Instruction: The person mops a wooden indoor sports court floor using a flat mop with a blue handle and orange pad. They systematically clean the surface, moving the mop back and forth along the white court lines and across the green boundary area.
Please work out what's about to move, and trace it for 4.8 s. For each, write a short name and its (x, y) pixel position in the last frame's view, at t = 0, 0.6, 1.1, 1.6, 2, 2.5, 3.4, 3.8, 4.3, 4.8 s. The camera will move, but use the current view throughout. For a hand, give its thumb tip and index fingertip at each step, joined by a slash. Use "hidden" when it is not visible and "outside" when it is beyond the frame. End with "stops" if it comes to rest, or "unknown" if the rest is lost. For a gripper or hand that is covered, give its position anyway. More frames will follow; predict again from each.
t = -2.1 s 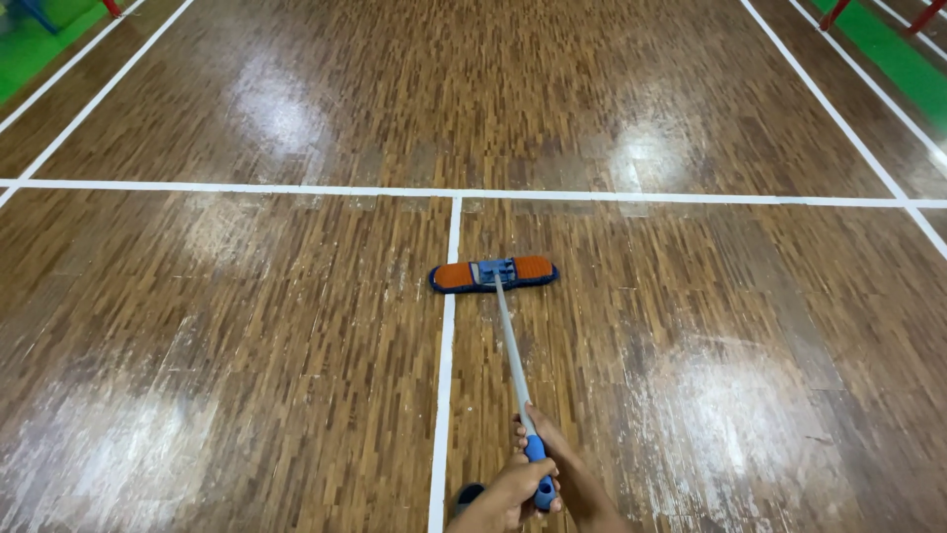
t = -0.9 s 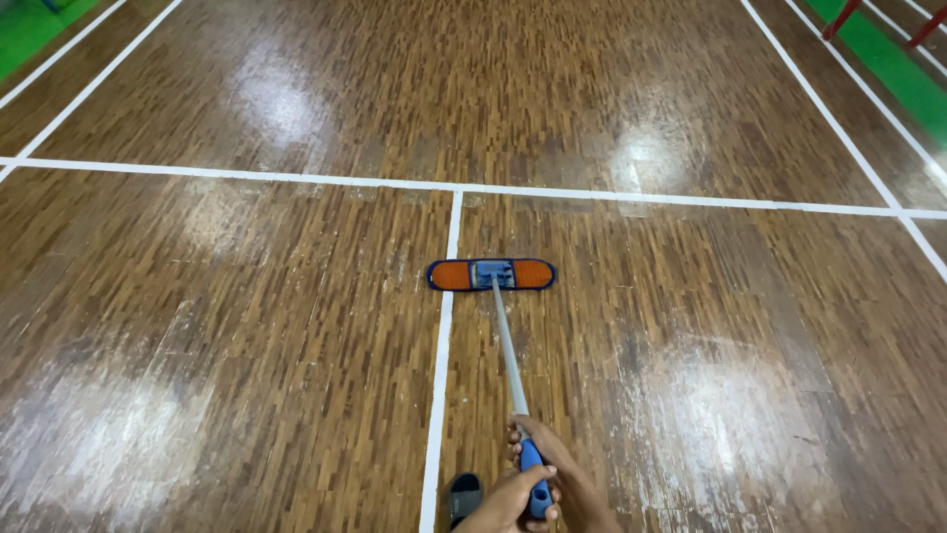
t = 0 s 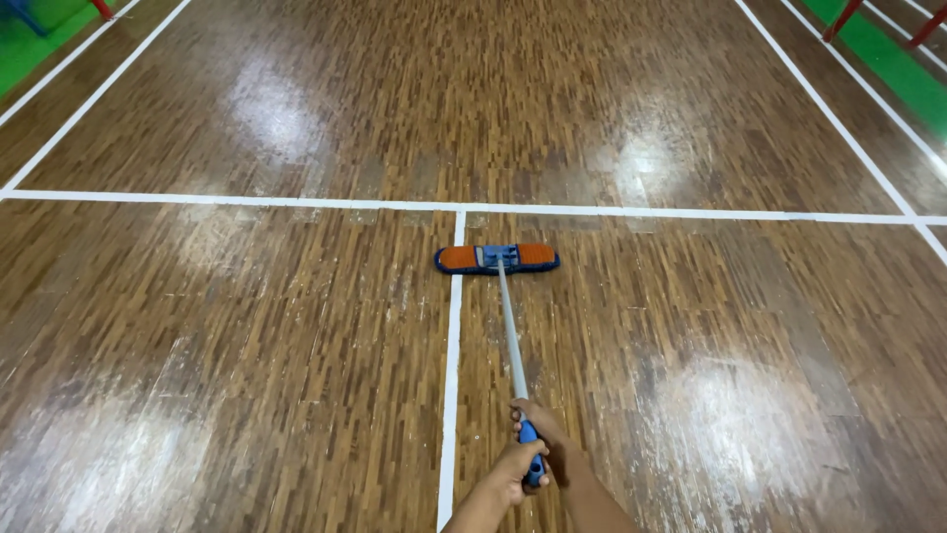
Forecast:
flat mop with blue handle and orange pad: (512, 335) (505, 356) (503, 352) (503, 309) (507, 266) (510, 255) (508, 294) (512, 254) (515, 217) (523, 231)
left hand: (547, 451)/(545, 454) (544, 487)/(538, 490) (544, 477)/(537, 485) (533, 410)/(531, 411) (537, 356)/(534, 359) (539, 346)/(538, 349) (539, 396)/(532, 408) (540, 334)/(538, 346) (541, 286)/(542, 295) (552, 308)/(551, 315)
right hand: (509, 398)/(516, 407) (506, 426)/(511, 435) (508, 434)/(513, 437) (498, 370)/(506, 370) (504, 322)/(511, 330) (507, 312)/(515, 319) (509, 361)/(516, 375) (512, 315)/(520, 326) (514, 267)/(517, 275) (523, 291)/(523, 298)

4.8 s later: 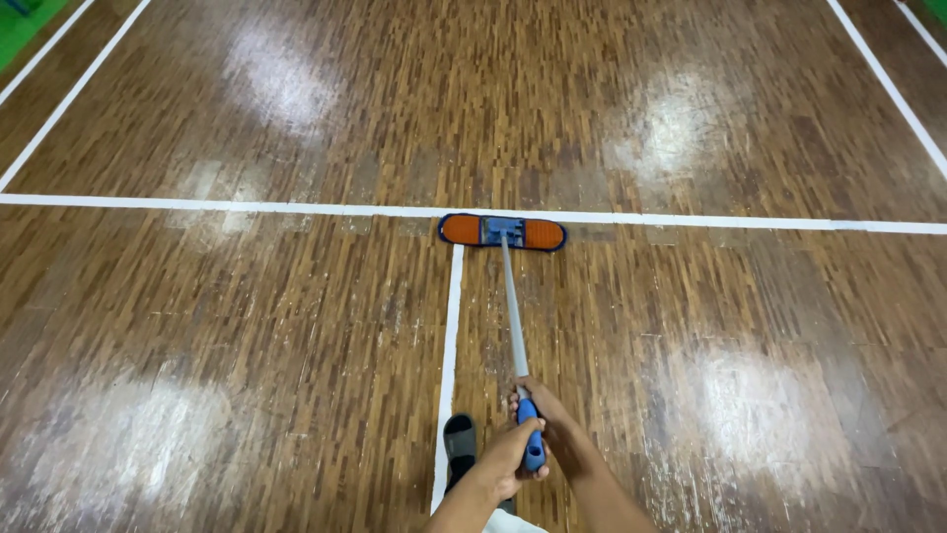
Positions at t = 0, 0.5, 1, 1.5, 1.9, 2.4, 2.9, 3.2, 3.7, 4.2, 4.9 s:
flat mop with blue handle and orange pad: (513, 311) (514, 302) (505, 253) (502, 237) (503, 259) (504, 246) (502, 203) (498, 191) (491, 205) (491, 189) (504, 154)
left hand: (542, 422)/(540, 430) (544, 389)/(545, 409) (529, 333)/(532, 350) (522, 322)/(525, 336) (533, 345)/(536, 363) (530, 328)/(530, 343) (527, 268)/(529, 282) (514, 258)/(516, 270) (511, 265)/(512, 283) (516, 264)/(514, 273) (528, 216)/(526, 223)
right hand: (512, 380)/(511, 390) (513, 368)/(519, 376) (503, 320)/(507, 325) (499, 302)/(500, 308) (506, 324)/(511, 332) (502, 309)/(506, 317) (500, 260)/(505, 264) (495, 247)/(497, 255) (503, 258)/(496, 277) (492, 236)/(492, 248) (513, 205)/(504, 215)

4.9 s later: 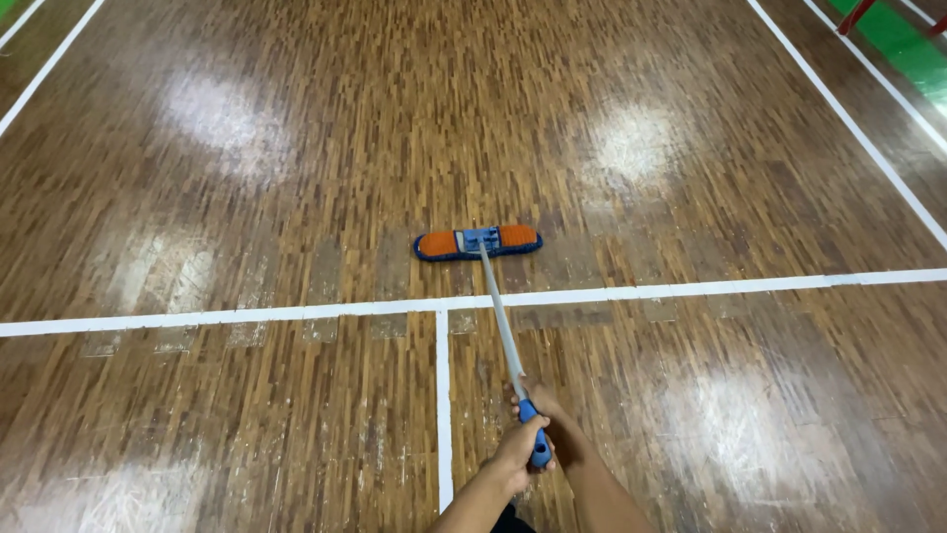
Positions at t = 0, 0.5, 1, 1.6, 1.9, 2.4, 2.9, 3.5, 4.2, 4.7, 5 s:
flat mop with blue handle and orange pad: (502, 317) (494, 308) (500, 346) (495, 304) (501, 278) (499, 274) (502, 264) (488, 227) (483, 216) (480, 215) (472, 198)
left hand: (547, 419)/(547, 431) (534, 411)/(532, 421) (549, 460)/(547, 479) (540, 406)/(540, 416) (542, 362)/(542, 370) (541, 363)/(539, 369) (549, 352)/(549, 363) (527, 301)/(527, 311) (521, 292)/(522, 301) (517, 278)/(519, 291) (505, 261)/(507, 271)
right hand: (517, 371)/(508, 385) (510, 366)/(501, 379) (518, 437)/(510, 445) (510, 388)/(511, 398) (515, 325)/(510, 341) (514, 327)/(506, 343) (541, 350)/(530, 370) (502, 277)/(496, 290) (498, 272)/(494, 286) (489, 266)/(494, 275) (477, 248)/(486, 253)

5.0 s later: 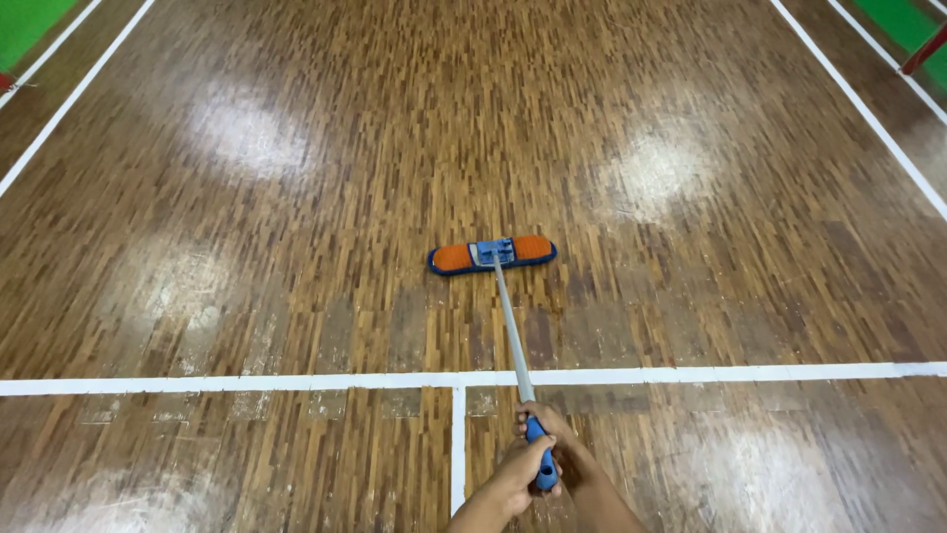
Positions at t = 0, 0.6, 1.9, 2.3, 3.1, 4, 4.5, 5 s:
flat mop with blue handle and orange pad: (512, 333) (501, 289) (516, 276) (517, 252) (517, 261) (507, 220) (516, 224) (526, 217)
left hand: (554, 436)/(557, 450) (532, 384)/(535, 393) (557, 363)/(559, 376) (553, 332)/(554, 344) (562, 334)/(562, 344) (540, 293)/(541, 301) (555, 302)/(555, 309) (565, 275)/(563, 281)
right hand: (515, 386)/(525, 392) (501, 356)/(509, 365) (524, 336)/(523, 342) (518, 310)/(526, 315) (520, 319)/(527, 325) (509, 272)/(512, 280) (520, 284)/(523, 293) (529, 260)/(534, 270)

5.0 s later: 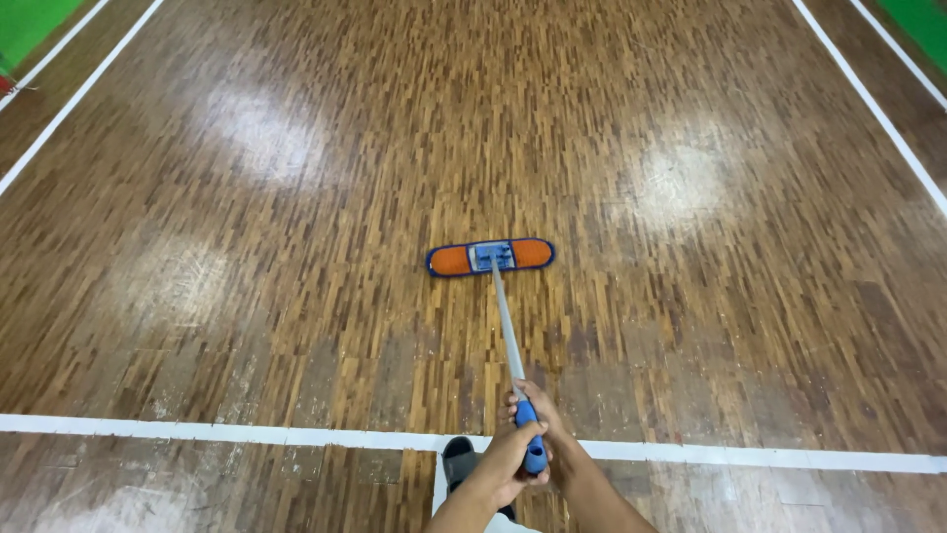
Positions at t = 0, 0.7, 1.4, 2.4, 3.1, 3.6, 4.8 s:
flat mop with blue handle and orange pad: (509, 330) (507, 273) (499, 271) (499, 253) (487, 216) (490, 233) (496, 164)
left hand: (546, 421)/(544, 427) (545, 359)/(542, 364) (534, 358)/(531, 363) (536, 341)/(530, 345) (512, 295)/(510, 295) (522, 305)/(517, 307) (522, 236)/(520, 237)
right hand: (511, 376)/(517, 386) (515, 320)/(519, 330) (506, 327)/(504, 338) (507, 306)/(502, 315) (496, 268)/(489, 276) (501, 286)/(497, 295) (499, 212)/(497, 220)

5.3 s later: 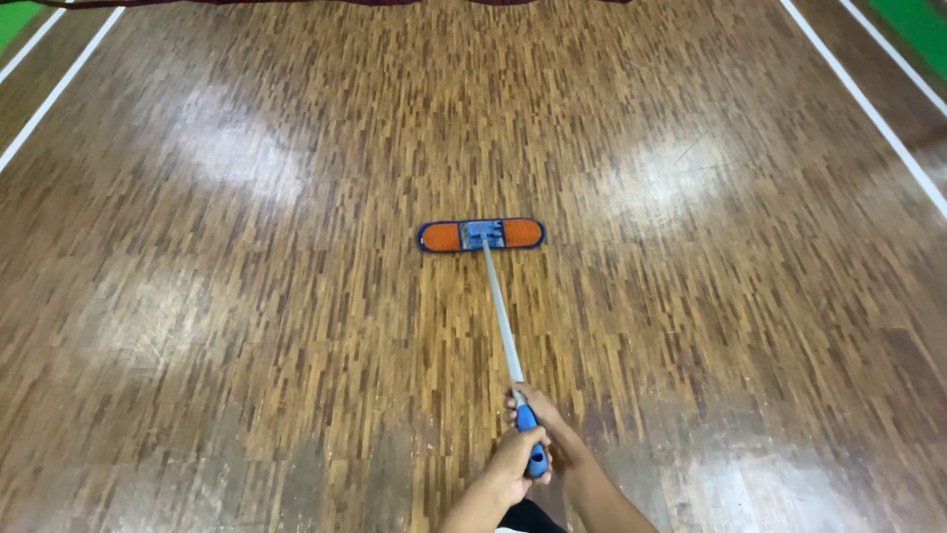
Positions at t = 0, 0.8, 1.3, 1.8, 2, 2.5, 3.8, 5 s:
flat mop with blue handle and orange pad: (503, 315) (505, 332) (508, 280) (506, 245) (508, 245) (520, 272) (504, 186) (512, 198)
left hand: (547, 441)/(545, 441) (553, 455)/(551, 460) (554, 385)/(553, 388) (547, 338)/(546, 341) (549, 341)/(547, 344) (575, 365)/(568, 372) (546, 261)/(544, 262) (561, 254)/(558, 262)
right hand: (509, 380)/(508, 391) (512, 393)/(512, 401) (513, 336)/(513, 344) (513, 299)/(509, 309) (515, 300)/(511, 309) (531, 325)/(526, 336) (514, 234)/(507, 245) (525, 240)/(521, 251)

